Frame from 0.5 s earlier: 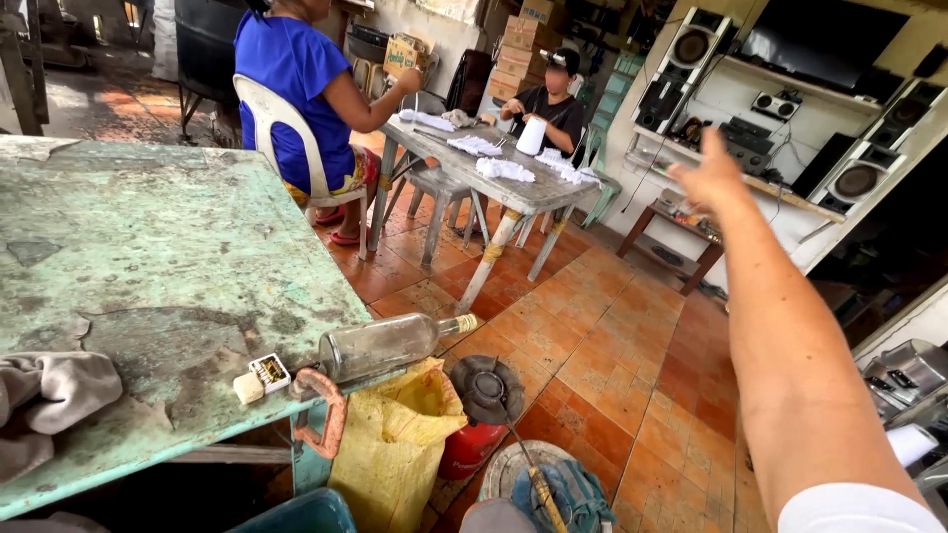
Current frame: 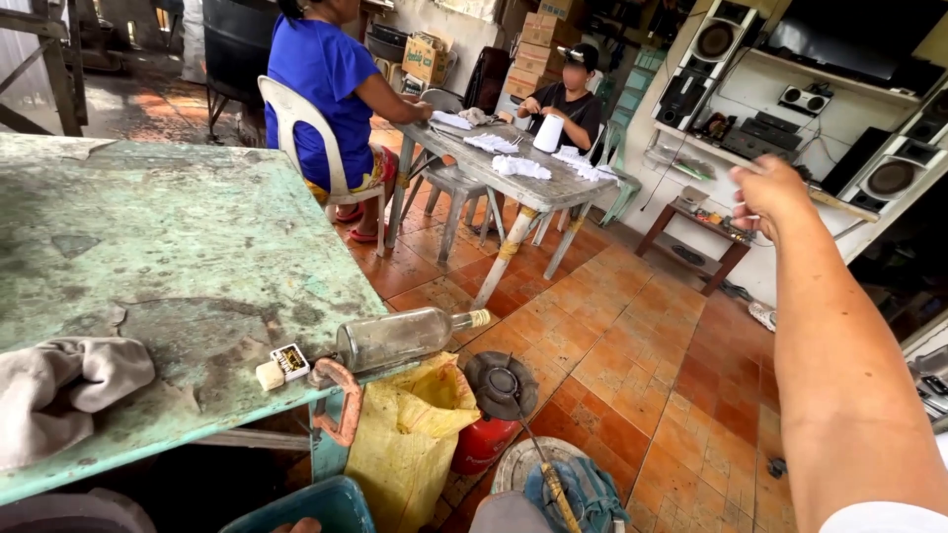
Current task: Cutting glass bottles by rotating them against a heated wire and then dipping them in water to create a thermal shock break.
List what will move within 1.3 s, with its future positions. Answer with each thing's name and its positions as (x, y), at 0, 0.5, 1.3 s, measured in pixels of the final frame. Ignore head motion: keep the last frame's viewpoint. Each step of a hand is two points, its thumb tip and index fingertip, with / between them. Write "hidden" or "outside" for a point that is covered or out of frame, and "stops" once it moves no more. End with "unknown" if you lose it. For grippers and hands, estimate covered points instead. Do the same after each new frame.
teal plastic tub: (311, 512) outside outside
right hand: (735, 176)/(763, 159) (574, 315)/(562, 315) outside

